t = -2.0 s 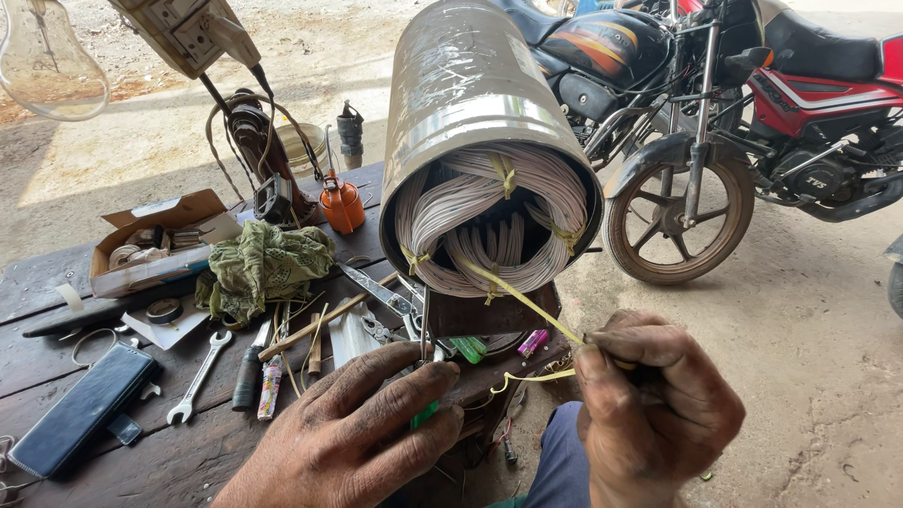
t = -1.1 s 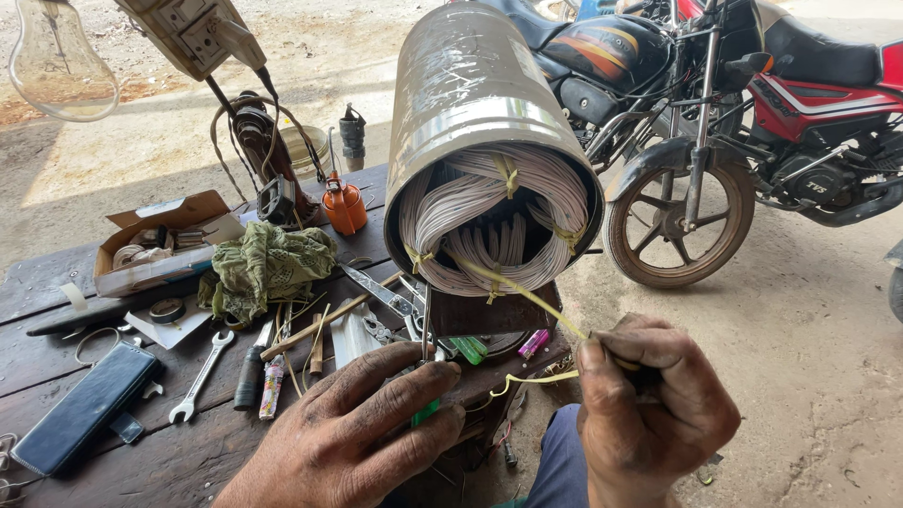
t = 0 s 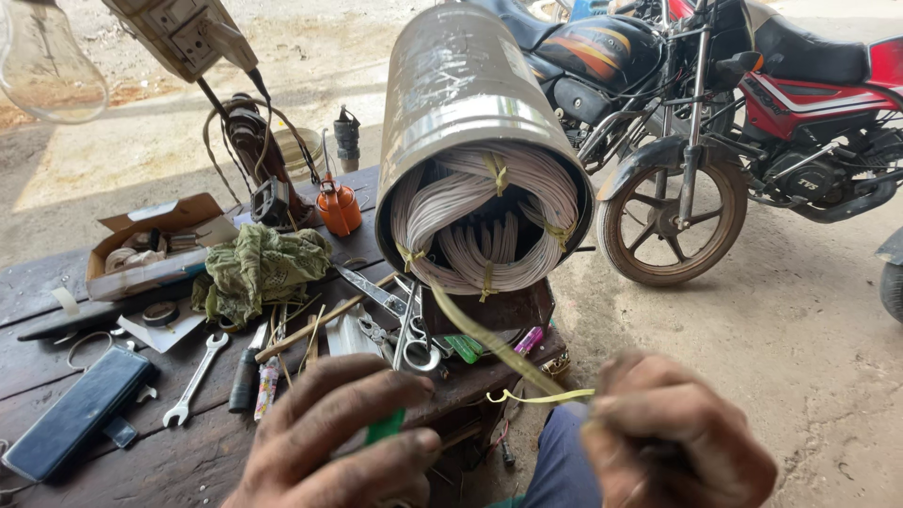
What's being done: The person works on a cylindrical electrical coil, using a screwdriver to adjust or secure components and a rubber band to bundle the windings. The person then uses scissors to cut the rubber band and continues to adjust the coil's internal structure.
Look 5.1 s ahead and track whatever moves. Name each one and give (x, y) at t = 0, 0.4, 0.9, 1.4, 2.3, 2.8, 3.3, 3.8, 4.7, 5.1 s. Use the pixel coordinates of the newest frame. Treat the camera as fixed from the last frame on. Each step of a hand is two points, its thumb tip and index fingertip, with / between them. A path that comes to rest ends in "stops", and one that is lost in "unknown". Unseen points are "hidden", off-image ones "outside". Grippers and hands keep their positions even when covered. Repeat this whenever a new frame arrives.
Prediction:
yellow tying strip: (522, 367) (456, 393) (467, 429) (448, 392) (436, 417) (402, 425) (412, 425) (499, 356) (462, 369) (463, 367)
green-handled screwdriver with bent shaft: (388, 402) (404, 350) (388, 358) (392, 384) (386, 369) (361, 356) (364, 355) (390, 411) (405, 351) (411, 349)
left hand: (442, 470)/(434, 420) (457, 420)/(454, 381) (436, 417)/(433, 390) (448, 438)/(434, 370) (446, 436)/(425, 395) (379, 435)/(392, 392) (390, 433)/(395, 399) (469, 428)/(438, 382) (470, 439)/(441, 382) (490, 436)/(456, 383)
right hand: (573, 401)/(585, 398) (491, 430)/(499, 406) (601, 478)/(573, 483) (457, 422)/(451, 404) (466, 434)/(448, 406) (452, 439)/(443, 404) (451, 440)/(447, 415) (528, 346)/(521, 336) (482, 272)/(465, 237) (473, 274)/(469, 246)

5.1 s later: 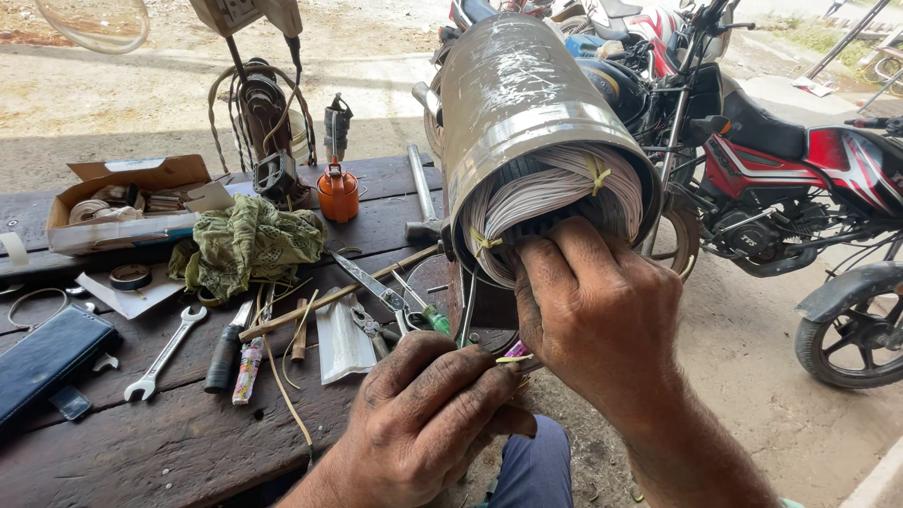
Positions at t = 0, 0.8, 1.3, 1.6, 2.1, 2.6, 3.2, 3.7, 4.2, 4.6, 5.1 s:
yellow tying strip: (512, 358) (507, 370) (509, 383) (492, 381) (475, 369) (483, 377) (495, 349) (483, 322) (479, 304) (468, 296) (456, 306)
green-handled screwdriver with bent shaft: (463, 336) (445, 320) (416, 299) (400, 348) (403, 353) (450, 338) (423, 374) (321, 344) (302, 342) stops
left hand: (531, 426)/(512, 371) (496, 319)/(486, 265) (461, 304)/(444, 285) (441, 322)/(423, 312) (444, 322)/(432, 303) (463, 325)/(480, 282) (457, 358)/(449, 307) (351, 343)/(348, 304) (505, 334)/(454, 319) (469, 322)/(450, 318) (448, 331)/(444, 312)
right hand: (524, 272)/(528, 245) (533, 268)/(512, 250) (545, 261)/(523, 251) (539, 253)/(518, 242) (534, 260)/(519, 236) (522, 266)/(512, 230) (516, 298)/(555, 253) (537, 300)/(567, 253) (517, 280)/(544, 212) (517, 277)/(542, 212) (522, 278)/(531, 232)

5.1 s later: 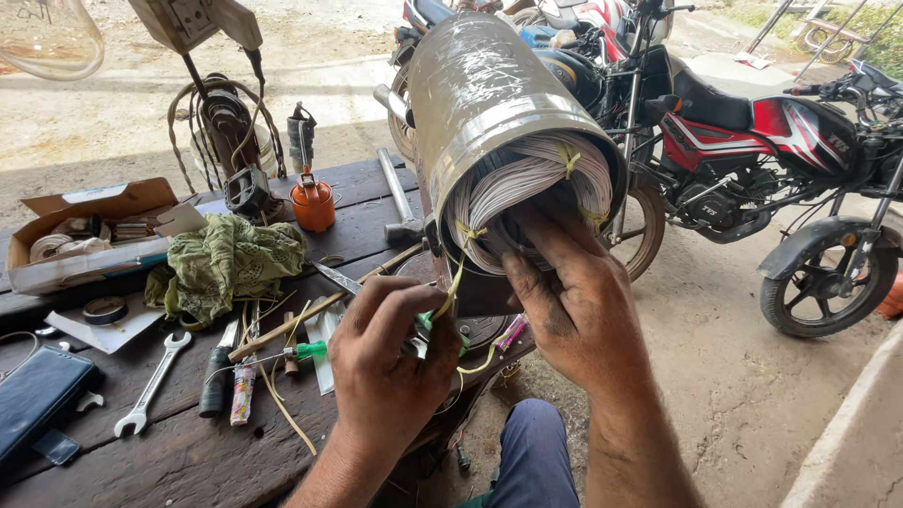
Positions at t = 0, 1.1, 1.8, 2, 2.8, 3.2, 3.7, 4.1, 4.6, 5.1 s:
yellow tying strip: (451, 294) (471, 282) (468, 300) (503, 286) (571, 363) (500, 398) (571, 383) (539, 326) (522, 329) (511, 270)
left hand: (446, 319)/(441, 300) (457, 309)/(458, 297) (421, 345)/(433, 316) (406, 332)/(418, 316) (540, 263)/(529, 279) (619, 237)/(586, 238) (578, 331)/(585, 301) (537, 374)/(559, 325) (537, 349)/(534, 332) (546, 327)/(531, 331)
right hand: (510, 260)/(512, 218) (487, 269)/(486, 235) (496, 336)/(485, 321) (544, 329)/(519, 324) (620, 256)/(591, 292) (533, 357)/(501, 369) (568, 423)/(538, 406) (537, 400)/(558, 389) (528, 344)/(514, 323) (553, 298)/(525, 271)

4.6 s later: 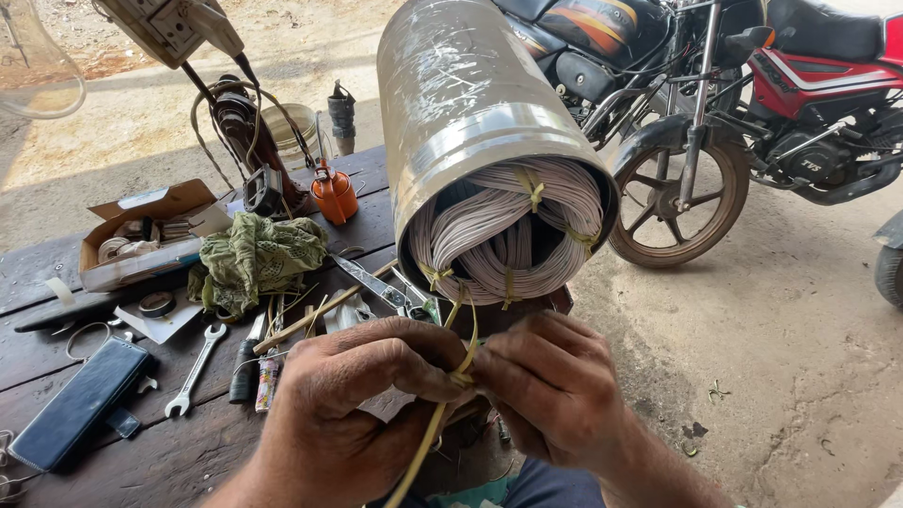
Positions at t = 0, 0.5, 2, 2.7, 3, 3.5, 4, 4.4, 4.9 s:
yellow tying strip: (460, 374) (437, 317) (403, 318) (462, 315) (475, 336) (444, 338) (469, 319) (516, 311) (457, 283)
left hand: (466, 402)/(453, 390) (465, 387)/(451, 389) (431, 442)/(432, 412) (488, 399)/(498, 356) (488, 404)/(496, 372) (460, 410)/(462, 353) (396, 337)/(389, 324) (448, 425)/(420, 395) (454, 436)/(437, 409)
right hand: (476, 385)/(463, 360) (490, 343)/(450, 316) (514, 334)/(509, 332) (510, 396)/(517, 383) (510, 403)/(504, 319) (469, 373)/(465, 340) (604, 310)/(599, 291) (694, 337)/(654, 342) (494, 366)/(507, 308)

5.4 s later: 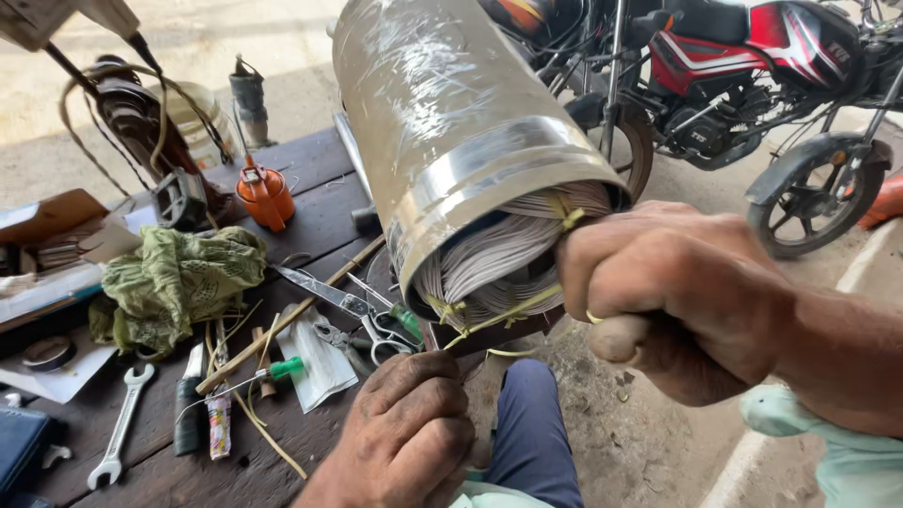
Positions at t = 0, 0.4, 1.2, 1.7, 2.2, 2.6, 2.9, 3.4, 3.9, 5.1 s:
yellow tying strip: (501, 316) (517, 357) (492, 343) (492, 343) (492, 343) (459, 344) (495, 331) (461, 336) stops
large steel scissors: (353, 306) (353, 306) (353, 306) (361, 308) (457, 359) (516, 380) (631, 423) (585, 397) (627, 366) (604, 334)
left hand: (499, 456)/(475, 430) (307, 460)/(336, 435) (414, 372)/(391, 354) (387, 361)/(372, 347) (503, 414)/(401, 381) (471, 349)/(399, 296) (464, 372)/(421, 332) (502, 342)/(451, 315) (463, 382)/(453, 373) (456, 375)/(461, 332)
right hand: (578, 334)/(581, 313) (717, 376)/(652, 413) (440, 323)/(452, 313) (386, 328)/(378, 309) (456, 369)/(474, 349) (555, 415)/(556, 409) (674, 474)/(641, 430) (635, 441)/(610, 397) (710, 411)/(635, 349) (676, 405)/(639, 362)

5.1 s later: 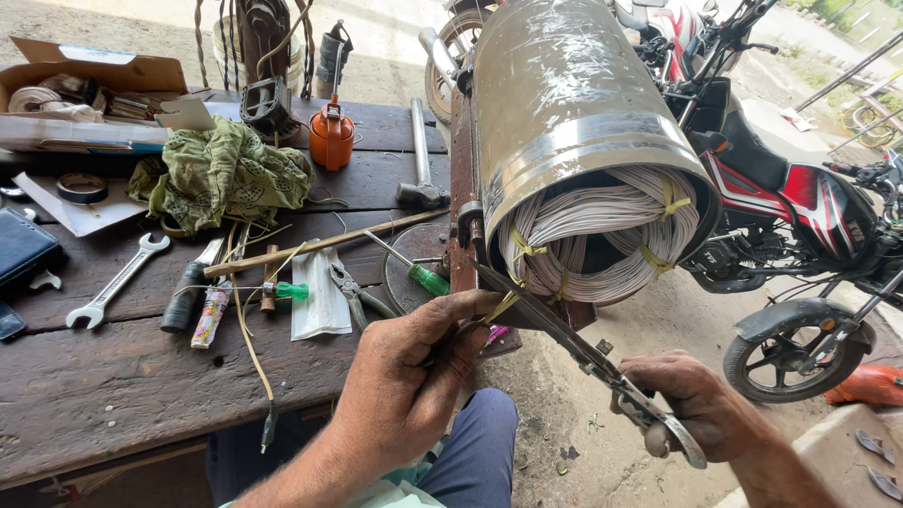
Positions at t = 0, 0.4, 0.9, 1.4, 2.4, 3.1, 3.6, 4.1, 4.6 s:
metal motor stator with white windings: (584, 150) (584, 150) (584, 150) (584, 150) (595, 153) (588, 154) (586, 152) (563, 145) (575, 169)
yellow tying strip: (499, 308) (351, 368) (345, 340) (386, 240) (354, 367) (372, 366) (369, 312) (404, 329) (381, 367)
large steel scissors: (604, 370) (497, 382) (403, 279) (396, 287) stops
left hand: (478, 338)/(496, 302) (327, 298)/(334, 272) (331, 314)/(337, 279) (414, 277)/(382, 209) (358, 294)/(361, 270) outside/(477, 42) (306, 153)/(350, 170) (415, 259)/(412, 241) (359, 343)/(366, 329)
right hand: (650, 457)/(622, 412) (513, 438)/(529, 423) (414, 340)/(423, 315) (571, 324)/(679, 280) (646, 230)/(696, 201) (645, 227)/(700, 192) (649, 206)/(691, 134) (602, 251)/(587, 170) (573, 366)/(588, 351)

